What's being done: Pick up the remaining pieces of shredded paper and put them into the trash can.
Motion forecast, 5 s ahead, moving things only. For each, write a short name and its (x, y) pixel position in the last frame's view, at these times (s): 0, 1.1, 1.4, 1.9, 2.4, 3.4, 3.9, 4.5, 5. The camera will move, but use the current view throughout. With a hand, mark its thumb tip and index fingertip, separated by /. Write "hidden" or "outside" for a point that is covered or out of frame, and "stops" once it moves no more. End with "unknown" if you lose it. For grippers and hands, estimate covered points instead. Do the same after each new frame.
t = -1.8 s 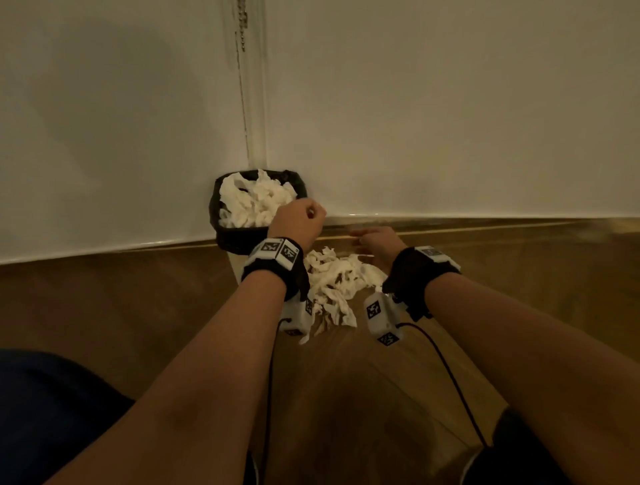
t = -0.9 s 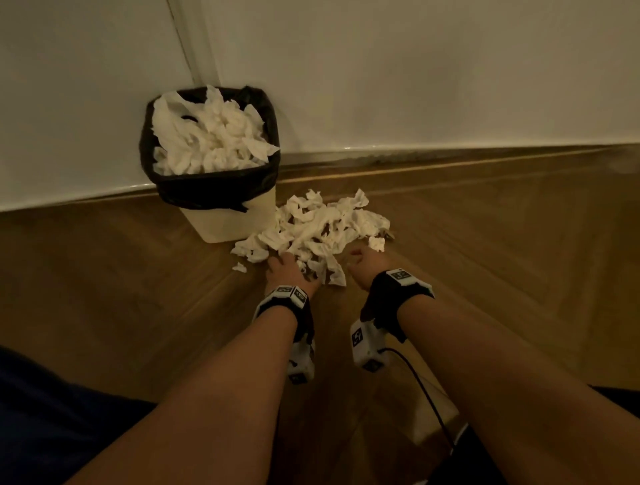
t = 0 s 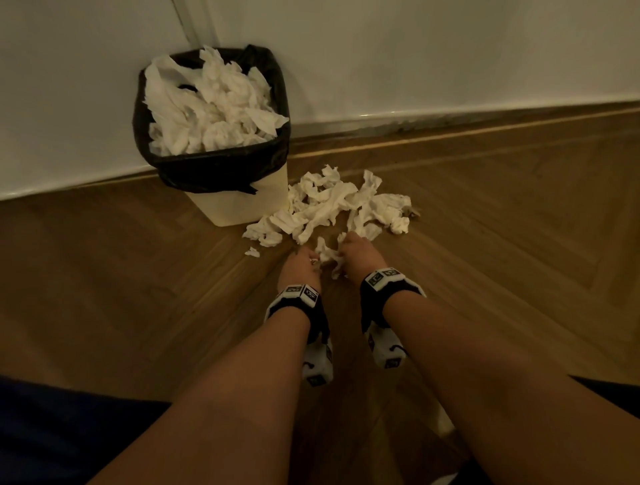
small brownish paper scrap: (316, 263) (306, 259) (306, 244) (296, 200) (186, 21) hidden hidden hidden hidden
crumpled white paper bunch: (332, 253) (410, 252) (419, 252) (407, 191) (269, 73) (237, 94) hidden hidden hidden
left hand: (314, 265)/(315, 257) (312, 264)/(312, 255) (313, 252)/(312, 238) (306, 210)/(303, 193) (203, 40)/(192, 20) (217, 103)/(214, 114) (239, 96)/(244, 91) (315, 179)/(307, 197) (283, 238)/(290, 226)
right hand: (344, 270)/(340, 252) (410, 233)/(402, 237) (410, 229)/(400, 226) (412, 186)/(393, 164) (267, 69)/(266, 55) (230, 129)/(239, 92) (271, 94)/(286, 88) (363, 125)/(365, 143) (342, 223)/(338, 211)

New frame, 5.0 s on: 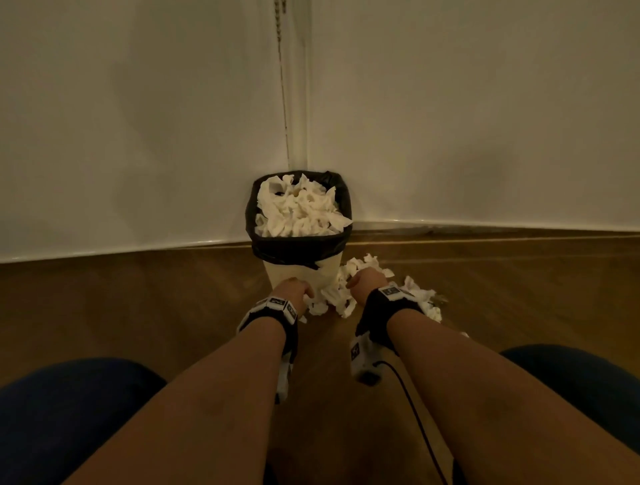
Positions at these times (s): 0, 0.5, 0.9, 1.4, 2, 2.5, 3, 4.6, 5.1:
small white paper piece: (317, 307) (324, 297) (307, 320) (306, 327) (321, 314) (325, 291) (323, 275) hidden hidden
crumpled white paper bunch: (340, 298) (340, 298) (336, 295) (331, 300) (358, 288) (393, 277) (410, 266) hidden hidden
left hand: (301, 301)/(308, 292) (324, 314)/(327, 294) (306, 335)/(303, 322) (303, 328)/(297, 328) (320, 314)/(324, 311) (329, 296)/(326, 287) (327, 280)/(325, 264) (296, 213)/(293, 207) unknown
right hand: (351, 294)/(349, 284) (358, 300)/(354, 288) (346, 303)/(345, 284) (335, 318)/(319, 305) (365, 271)/(356, 270) (392, 271)/(384, 264) (409, 265)/(408, 266) unknown

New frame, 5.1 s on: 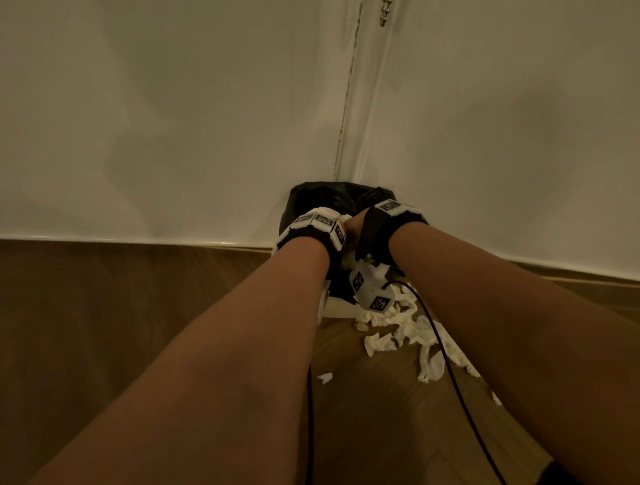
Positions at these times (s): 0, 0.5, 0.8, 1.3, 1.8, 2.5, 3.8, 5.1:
tiny white paper scrap: (325, 377) (325, 377) (325, 377) hidden hidden hidden (371, 198) hidden
crumpled white paper piece: (379, 344) (379, 344) (379, 344) (379, 344) (379, 344) (374, 346) (442, 161) hidden

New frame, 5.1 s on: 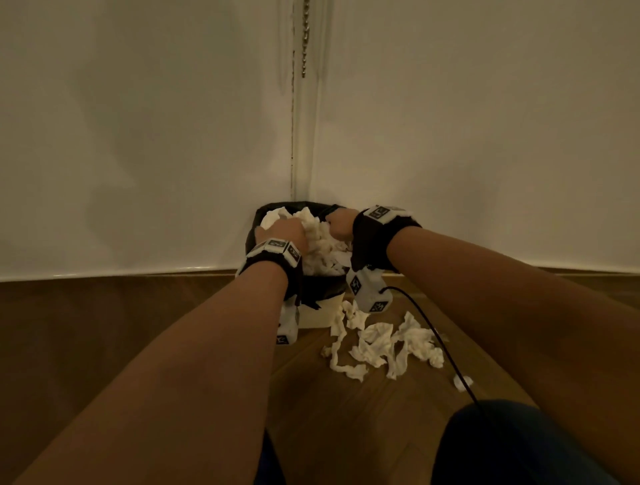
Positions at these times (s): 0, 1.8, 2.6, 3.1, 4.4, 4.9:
white paper strip: (346, 367) (337, 360) (337, 359) (353, 282) hidden hidden
white paper shreds: (352, 316) (341, 325) (401, 324) (422, 288) hidden (342, 211)
left hand: (307, 233)/(299, 220) (333, 368)/(324, 352) (325, 354)/(323, 362) (330, 268)/(337, 268) (313, 226)/(309, 231) (321, 232)/(318, 228)
right hand: (331, 231)/(333, 219) (328, 333)/(333, 310) (387, 310)/(375, 308) (400, 271)/(398, 255) (326, 226)/(330, 225) (343, 223)/(333, 216)

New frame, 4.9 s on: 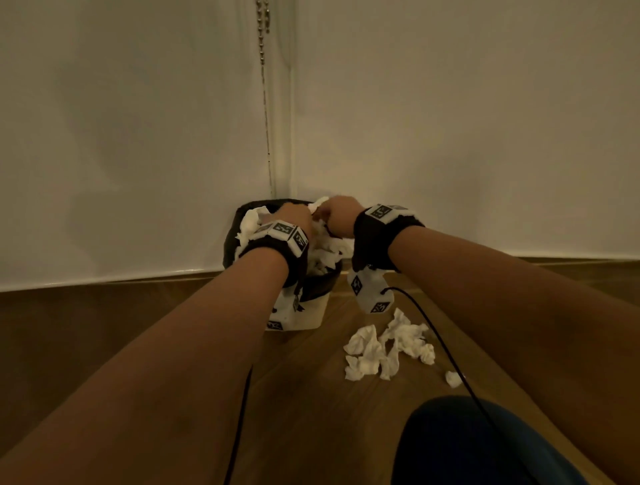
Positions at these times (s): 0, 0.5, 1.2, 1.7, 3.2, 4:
large bunch of shredded white paper: (382, 347) (382, 347) (383, 346) (385, 356) (405, 211) (297, 199)
left hand: (302, 230)/(300, 226) (405, 286)/(410, 284) (394, 361)/(375, 349) (371, 354)/(362, 350) (357, 191)/(361, 201) (277, 186)/(271, 181)
right hand: (324, 220)/(315, 213) (453, 295)/(438, 290) (391, 351)/(383, 322) (394, 346)/(394, 343) (451, 194)/(431, 183) (311, 202)/(327, 197)

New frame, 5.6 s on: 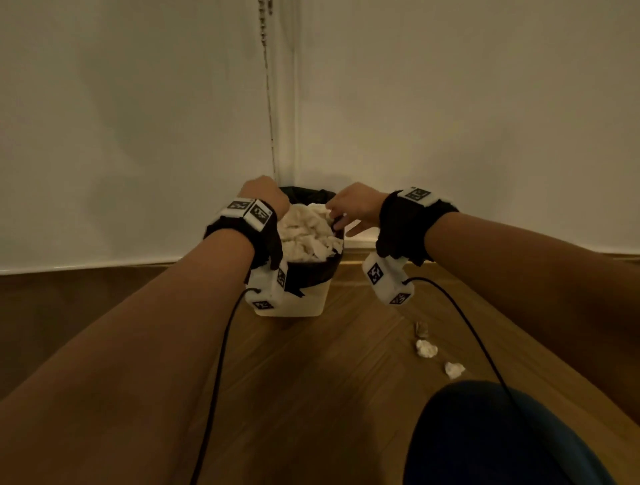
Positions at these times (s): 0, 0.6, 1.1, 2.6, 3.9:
small white paper wad: (426, 349) (426, 349) (424, 349) (288, 198) (284, 198)
small white paper wad: (454, 370) (454, 370) (450, 366) (346, 204) (302, 198)
left hand: (283, 198)/(275, 206) (419, 304)/(422, 306) (421, 355)/(432, 337) (288, 200)/(285, 205) (274, 195)/(277, 181)
right hand: (329, 210)/(328, 212) (453, 305)/(448, 303) (445, 366)/(441, 348) (337, 194)/(345, 200) (313, 194)/(309, 192)

